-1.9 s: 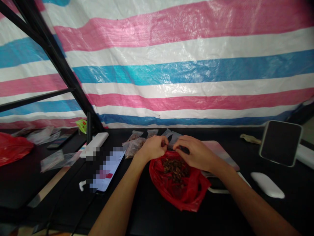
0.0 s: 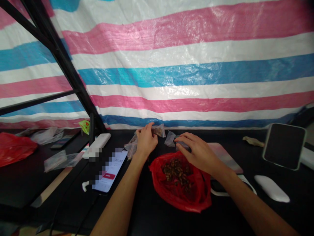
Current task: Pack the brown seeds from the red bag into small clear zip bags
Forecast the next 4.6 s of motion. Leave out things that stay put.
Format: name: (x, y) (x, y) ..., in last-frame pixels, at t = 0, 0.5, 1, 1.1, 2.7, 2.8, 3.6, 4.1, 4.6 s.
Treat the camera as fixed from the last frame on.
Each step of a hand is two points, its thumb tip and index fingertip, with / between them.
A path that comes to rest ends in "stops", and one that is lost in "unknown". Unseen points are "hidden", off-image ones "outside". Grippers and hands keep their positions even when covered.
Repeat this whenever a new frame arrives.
small clear zip bag: (159, 130) (174, 139) (178, 142) (178, 142) (184, 153) (184, 152) (173, 132) (179, 145) (166, 129)
left hand: (154, 134)/(155, 124) (169, 140)/(175, 133) (177, 144)/(176, 146) (177, 145)/(177, 147) (185, 167)/(185, 156) (184, 165)/(184, 156) (172, 132)/(168, 129) (181, 158)/(183, 146) (172, 132)/(169, 134)
right hand: (179, 144)/(173, 141) (179, 141)/(177, 144) (179, 145)/(176, 149) (179, 145)/(177, 151) (183, 150)/(178, 137) (183, 149)/(178, 138) (182, 139)/(183, 145) (184, 139)/(179, 131) (186, 135)/(187, 141)

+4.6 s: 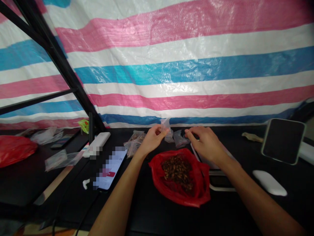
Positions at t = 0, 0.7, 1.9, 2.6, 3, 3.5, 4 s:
small clear zip bag: (140, 140) (140, 140) (175, 136) (177, 136) (179, 143) stops
left hand: (171, 130)/(169, 132) (150, 132)/(148, 129) (171, 130)/(166, 125) (180, 135)/(178, 141) (182, 138)/(179, 144) (183, 140)/(179, 147) (184, 142)/(179, 145)
right hand: (185, 132)/(186, 138) (185, 135)/(185, 138) (182, 137)/(182, 138) (179, 137)/(181, 140) (178, 140)/(181, 144) (178, 143)/(177, 133) (177, 142)/(175, 131)

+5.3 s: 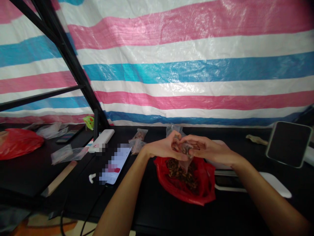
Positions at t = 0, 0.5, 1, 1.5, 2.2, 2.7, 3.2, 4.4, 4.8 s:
small clear zip bag: (185, 156) (186, 150) (190, 152) (195, 154) (203, 125) (192, 129) stops
small clear zip bag: (140, 134) (140, 134) (140, 134) (140, 134) (140, 134) (147, 133) (152, 133) (180, 144) (183, 147)
left hand: (187, 160)/(182, 143) (187, 163)/(187, 141) (190, 163)/(192, 152) (189, 168)/(194, 161) (178, 157)/(180, 147) (156, 125)/(154, 128) (150, 132)/(152, 126) (182, 139)/(181, 144) (181, 144)/(179, 146)
right hand: (189, 152)/(179, 142) (189, 149)/(180, 140) (192, 149)/(185, 143) (189, 143)/(190, 144) (204, 122)/(204, 123) (193, 133)/(189, 127) (193, 133)/(187, 131) (182, 141)/(180, 144) (184, 144)/(185, 147)

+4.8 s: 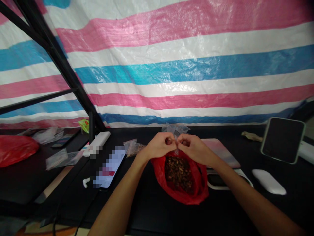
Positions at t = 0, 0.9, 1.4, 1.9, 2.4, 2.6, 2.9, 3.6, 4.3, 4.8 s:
small clear zip bag: (176, 147) (174, 141) (176, 148) (175, 151) (170, 136) (158, 127) (154, 130) stops
small clear zip bag: (129, 144) (129, 144) (129, 144) (129, 144) (129, 144) (129, 144) (129, 144) (143, 139) (150, 131) (168, 145)
left hand: (175, 144)/(172, 146) (175, 152)/(168, 146) (177, 163)/(178, 149) (177, 166)/(180, 152) (175, 144)/(172, 134) (161, 124)/(156, 123) (149, 124)/(146, 122) (146, 133)/(149, 129) (149, 115)/(145, 117) (175, 131)/(170, 130)
right hand: (178, 144)/(179, 147) (178, 139)/(180, 134) (180, 146)/(179, 140) (179, 145)/(180, 143) (186, 129)/(185, 125) (188, 125)/(187, 124) (185, 129)/(183, 127) (183, 134)/(179, 131) (175, 142)/(167, 138) (175, 141)/(174, 143)

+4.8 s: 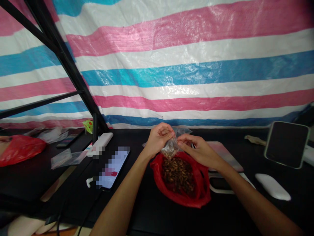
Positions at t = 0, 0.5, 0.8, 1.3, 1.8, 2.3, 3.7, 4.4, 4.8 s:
small clear zip bag: (171, 147) (181, 138) (181, 141) (179, 140) (179, 140) (182, 140) (182, 148) stops
left hand: (177, 133)/(172, 132) (182, 138)/(182, 139) (184, 141)/(184, 143) (182, 144)/(182, 148) (179, 145)/(177, 148) (178, 142)/(174, 145) (187, 166)/(181, 150) (186, 160)/(180, 149) (184, 162)/(183, 148)
right hand: (177, 143)/(176, 145) (182, 135)/(181, 137) (181, 136)/(181, 140) (180, 139)/(180, 134) (179, 140)/(178, 128) (178, 144)/(177, 131) (181, 146)/(178, 132) (183, 145)/(180, 132) (182, 144)/(180, 135)

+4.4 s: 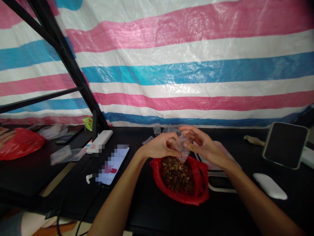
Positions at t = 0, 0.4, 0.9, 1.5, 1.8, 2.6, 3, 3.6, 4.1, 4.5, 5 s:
small clear zip bag: (183, 149) (182, 148) (179, 153) (181, 140) (189, 126) (182, 125) stops
small clear zip bag: (148, 141) (148, 141) (148, 141) (148, 141) (148, 141) (148, 141) (155, 142) (154, 141) (173, 139) (176, 144) (177, 144)
left hand: (186, 159)/(180, 148) (184, 160)/(183, 147) (183, 168)/(183, 154) (176, 134)/(173, 138) (173, 152)/(170, 146) (158, 133)/(156, 135) (152, 139)/(150, 140) (159, 136)/(157, 139) (177, 136)/(176, 137) (179, 137)/(175, 141) (181, 140)/(178, 145)
right hand: (183, 144)/(180, 131) (182, 143)/(180, 134) (183, 149)/(180, 135) (189, 130)/(191, 128) (198, 123)/(203, 125) (184, 141)/(184, 141) (180, 149)/(183, 153) (180, 141)/(180, 145) (177, 142)/(177, 144) (178, 141)/(176, 145) (178, 138)/(177, 143)

